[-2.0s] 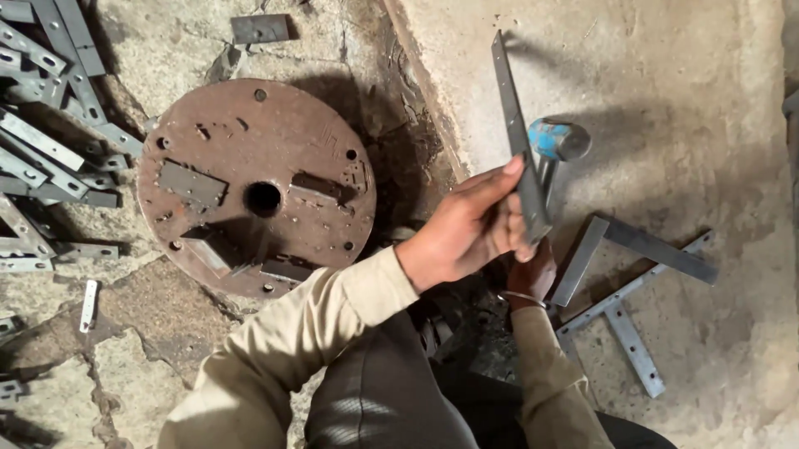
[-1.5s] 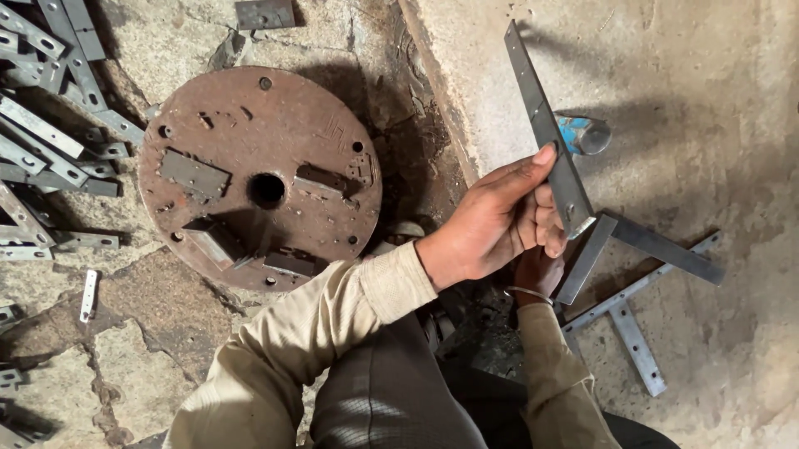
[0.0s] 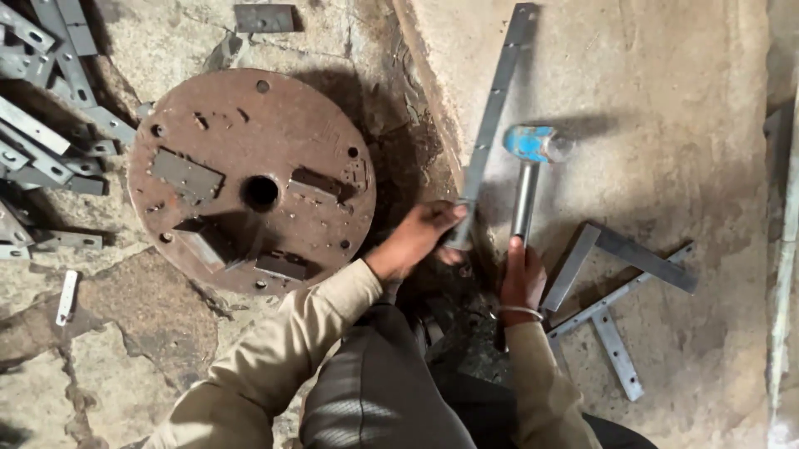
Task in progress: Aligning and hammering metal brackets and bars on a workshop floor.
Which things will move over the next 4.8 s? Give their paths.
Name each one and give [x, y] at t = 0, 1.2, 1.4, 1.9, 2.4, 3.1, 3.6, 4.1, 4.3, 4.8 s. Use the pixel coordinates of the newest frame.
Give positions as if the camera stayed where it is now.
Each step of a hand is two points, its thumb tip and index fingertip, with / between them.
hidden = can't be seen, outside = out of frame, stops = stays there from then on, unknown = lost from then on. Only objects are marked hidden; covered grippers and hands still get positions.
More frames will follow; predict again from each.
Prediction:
flat metal bar with holes: [489, 125] [558, 86] [559, 88] [565, 91] [575, 101] [545, 121] [525, 103] [525, 102] [519, 101] [493, 103]
blue-headed hammer: [528, 185] [572, 138] [573, 140] [580, 137] [532, 219] [553, 163] [534, 174] [645, 197] [632, 204] [562, 163]
left hand: [459, 209]/[465, 223] [552, 135]/[569, 179] [551, 136]/[566, 187] [546, 95]/[583, 171] [549, 99]/[579, 183] [554, 192]/[563, 206] [462, 156]/[436, 180] [434, 144]/[428, 147] [430, 145]/[424, 150] [407, 154]/[399, 162]
right hand: [516, 237]/[508, 255] [524, 231]/[523, 228] [524, 229]/[522, 230] [523, 222]/[522, 229] [525, 224]/[518, 232] [523, 224]/[521, 232] [518, 224]/[516, 232] [563, 247]/[546, 250] [566, 236]/[553, 239] [537, 227]/[535, 230]

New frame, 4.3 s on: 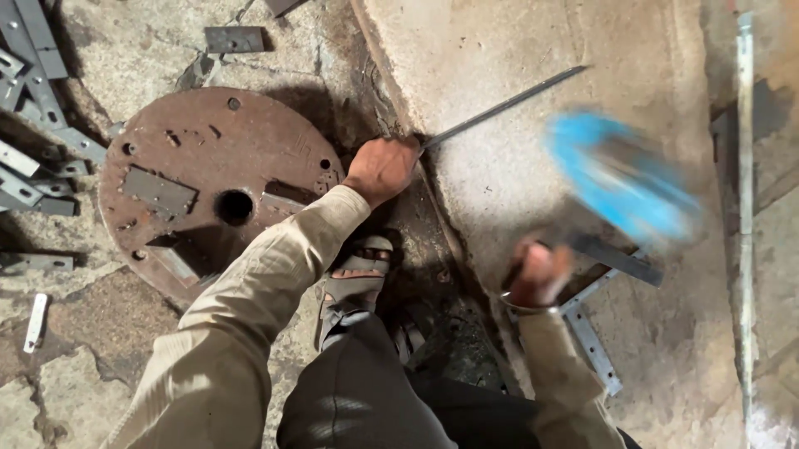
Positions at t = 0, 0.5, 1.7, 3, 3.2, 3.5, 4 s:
flat metal bar with holes: [487, 115] [463, 117] [515, 129] [466, 130] [464, 128] [460, 136] [448, 144]
blue-headed hammer: [597, 206] [531, 171] [565, 181] [529, 191] [598, 218] [544, 163] [536, 168]
left hand: [406, 158]/[401, 164] [385, 168]/[378, 176] [508, 161]/[538, 200] [432, 185]/[418, 200] [431, 187]/[415, 202] [423, 202]/[409, 213] [423, 202]/[441, 226]
right hand: [538, 239]/[527, 243] [512, 232]/[511, 235] [562, 223]/[575, 229] [515, 261]/[494, 274] [540, 265]/[525, 258] [523, 244]/[505, 254] [516, 223]/[512, 240]

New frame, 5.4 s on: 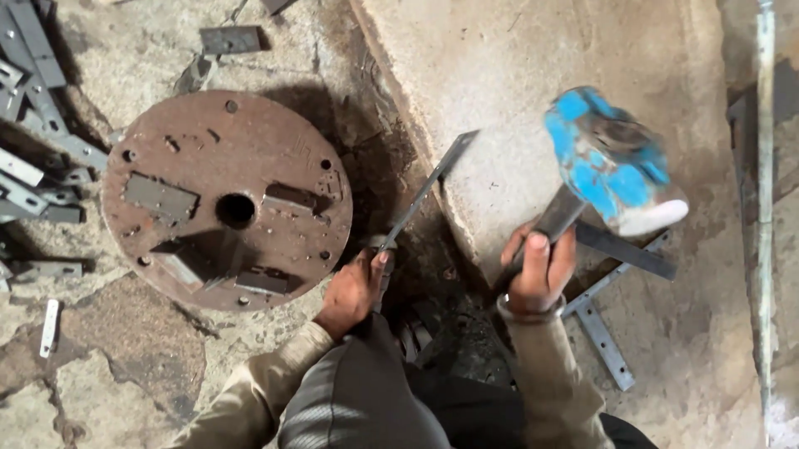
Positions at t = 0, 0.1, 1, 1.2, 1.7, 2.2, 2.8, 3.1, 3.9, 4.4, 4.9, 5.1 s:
flat metal bar with holes: [418, 200] [417, 201] [409, 196] [411, 194] [408, 199] [413, 197] [485, 31] [439, 173] [431, 198] [417, 176] [414, 186] [418, 183]
blue-headed hammer: [577, 193] [555, 181] [495, 204] [483, 207] [503, 157] [501, 185] [502, 208] [505, 201] [574, 158] [511, 191] [506, 156] [544, 152]
left hand: [384, 258]/[369, 267] [383, 258]/[369, 266] [373, 247]/[374, 251] [373, 241]/[370, 279] [372, 242]/[368, 275] [377, 243]/[384, 220] [501, 48]/[485, 45] [404, 219]/[403, 221] [400, 237]/[390, 253] [377, 238]/[375, 216] [369, 245]/[378, 203] [369, 249]/[379, 205]
right hand: [532, 235]/[523, 229] [526, 213]/[520, 208] [490, 230]/[485, 243] [498, 238]/[484, 256] [509, 187]/[497, 207] [499, 208]/[494, 225] [490, 229]/[483, 241] [497, 226]/[487, 239] [557, 200]/[540, 211] [506, 222]/[498, 238] [518, 190]/[511, 200] [542, 198]/[527, 215]

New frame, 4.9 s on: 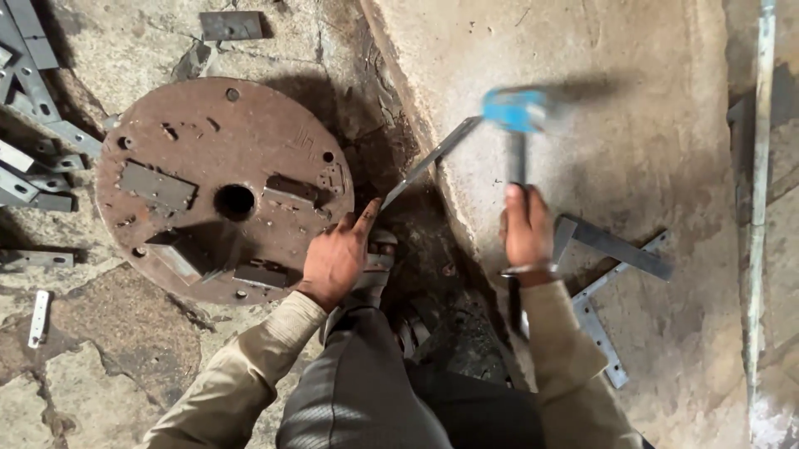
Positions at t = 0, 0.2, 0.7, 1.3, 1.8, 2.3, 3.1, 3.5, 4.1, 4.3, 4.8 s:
flat metal bar with holes: [412, 178] [416, 176] [431, 167] [498, 159] [495, 157] [495, 164] [459, 120] [461, 113] [439, 162] [427, 173] [487, 149]
blue-headed hammer: [516, 156] [558, 153] [551, 184] [522, 183] [522, 183] [522, 183] [482, 211] [469, 181] [516, 175] [523, 179] [562, 184]
left hand: [365, 239]/[375, 195] [364, 243]/[376, 198] [395, 215]/[397, 211] [484, 159]/[489, 192] [482, 156]/[495, 185] [484, 169]/[491, 200] [429, 177]/[428, 200] [420, 182]/[417, 201] [401, 224]/[395, 241] [389, 233]/[385, 251] [471, 209]/[494, 211]
right hand: [520, 185]/[512, 196] [544, 194]/[528, 211] [522, 212]/[532, 221] [529, 241]/[553, 237] [543, 256]/[562, 264] [531, 248]/[555, 254] [481, 260]/[471, 267] [482, 221]/[475, 238] [510, 234]/[494, 239] [507, 222]/[495, 225] [518, 216]/[508, 231]

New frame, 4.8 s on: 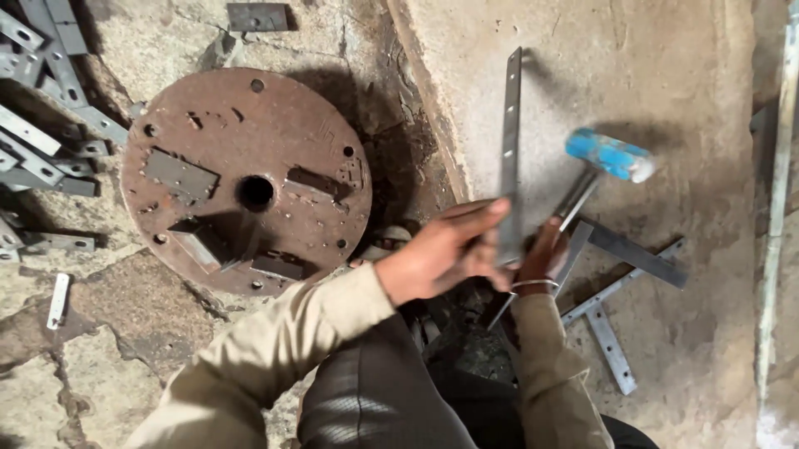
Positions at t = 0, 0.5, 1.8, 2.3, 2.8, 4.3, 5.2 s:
flat metal bar with holes: [511, 150] [547, 129] [470, 131] [522, 126] [556, 107] [499, 104] [540, 100]
blue-headed hammer: [584, 187] [579, 168] [572, 186] [564, 180] [587, 144] [544, 166] [562, 142]
left hand: [493, 209]/[514, 212] [541, 170]/[551, 204] [432, 209]/[422, 218] [512, 193]/[539, 208] [554, 156]/[564, 197] [469, 178]/[488, 192] [529, 147]/[558, 186]
right hand: [534, 217]/[523, 232] [537, 223]/[523, 238] [536, 228]/[523, 234] [522, 220]/[522, 231] [561, 217]/[576, 228] [502, 212]/[493, 222] [537, 228]/[532, 232]

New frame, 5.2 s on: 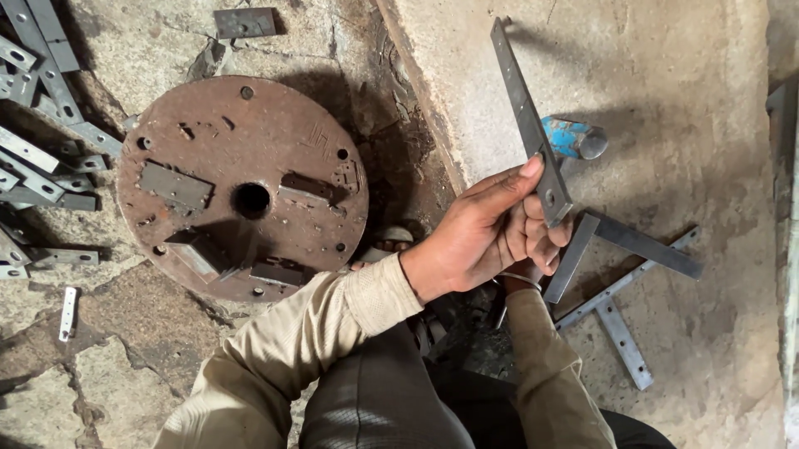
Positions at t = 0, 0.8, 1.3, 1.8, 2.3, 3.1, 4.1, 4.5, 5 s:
flat metal bar with holes: [528, 118] [461, 155] [750, 245] outside outside outside outside outside outside
blue-headed hammer: [564, 152] [538, 240] stops
steel try square: [614, 231] [640, 266] outside hidden hidden hidden hidden hidden hidden
left hand: [521, 164]/[550, 202] [446, 197]/[444, 210] [691, 310]/[626, 303] [773, 428]/[670, 386] outside outside outside outside outside
right hand: [546, 238]/[541, 242] [552, 259]/[575, 270] [621, 331]/[664, 322] outside outside outside outside outside outside

